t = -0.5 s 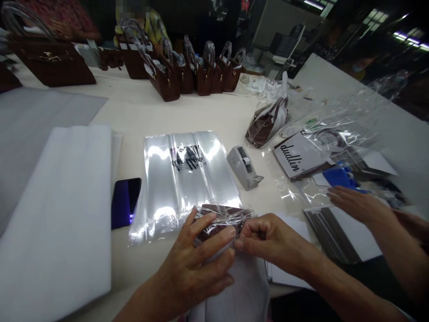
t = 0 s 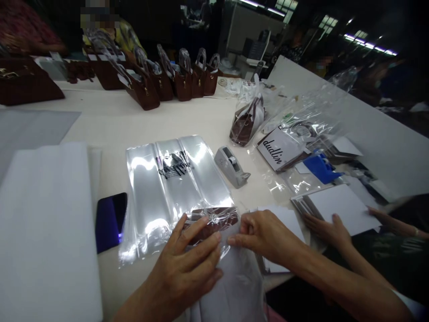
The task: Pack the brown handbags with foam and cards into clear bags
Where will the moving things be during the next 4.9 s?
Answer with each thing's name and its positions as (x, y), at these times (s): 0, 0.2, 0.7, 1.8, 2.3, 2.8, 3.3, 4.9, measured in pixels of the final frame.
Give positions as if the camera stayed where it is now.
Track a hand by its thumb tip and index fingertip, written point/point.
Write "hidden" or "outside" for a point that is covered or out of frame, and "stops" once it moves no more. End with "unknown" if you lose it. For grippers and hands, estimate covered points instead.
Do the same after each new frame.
brown handbag wrapped in foam in a clear bag: (225, 268) (228, 268) (217, 267) (200, 257) (184, 283) (188, 284) (199, 266) (205, 253)
left hand: (217, 265)/(222, 255) (216, 263)/(223, 253) (195, 233)/(206, 223) (187, 244)/(161, 218) (154, 268)/(163, 256) (174, 273)/(186, 270) (181, 260)/(185, 252) (198, 277)/(202, 260)
right hand: (230, 240)/(245, 242) (237, 242)/(248, 236) (263, 249)/(239, 247) (232, 242)/(234, 213) (187, 247)/(178, 240) (195, 259)/(204, 267) (204, 246)/(215, 259) (258, 169)/(261, 180)

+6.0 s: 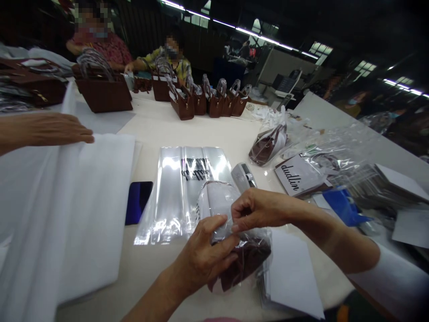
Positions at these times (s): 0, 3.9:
brown handbag wrapped in foam in a clear bag: (235, 237) (208, 243)
right hand: (236, 232)/(245, 231) (249, 256)/(242, 247)

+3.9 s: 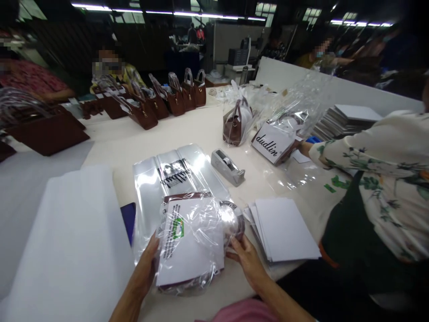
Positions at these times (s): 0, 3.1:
brown handbag wrapped in foam in a clear bag: (194, 241) (250, 229)
right hand: (234, 237)/(230, 230) (274, 221)/(276, 213)

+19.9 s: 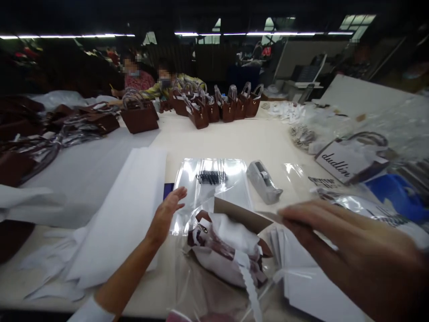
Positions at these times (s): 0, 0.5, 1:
brown handbag with foam in an open clear bag: (226, 251) (213, 253) (218, 245)
white and grey cardboard card: (247, 216) (230, 215) (227, 217)
left hand: (176, 196)/(183, 189) (207, 180)/(219, 185) (223, 188)/(226, 199)
right hand: (291, 234)/(280, 220) (237, 209)/(236, 210) (231, 212)/(225, 215)

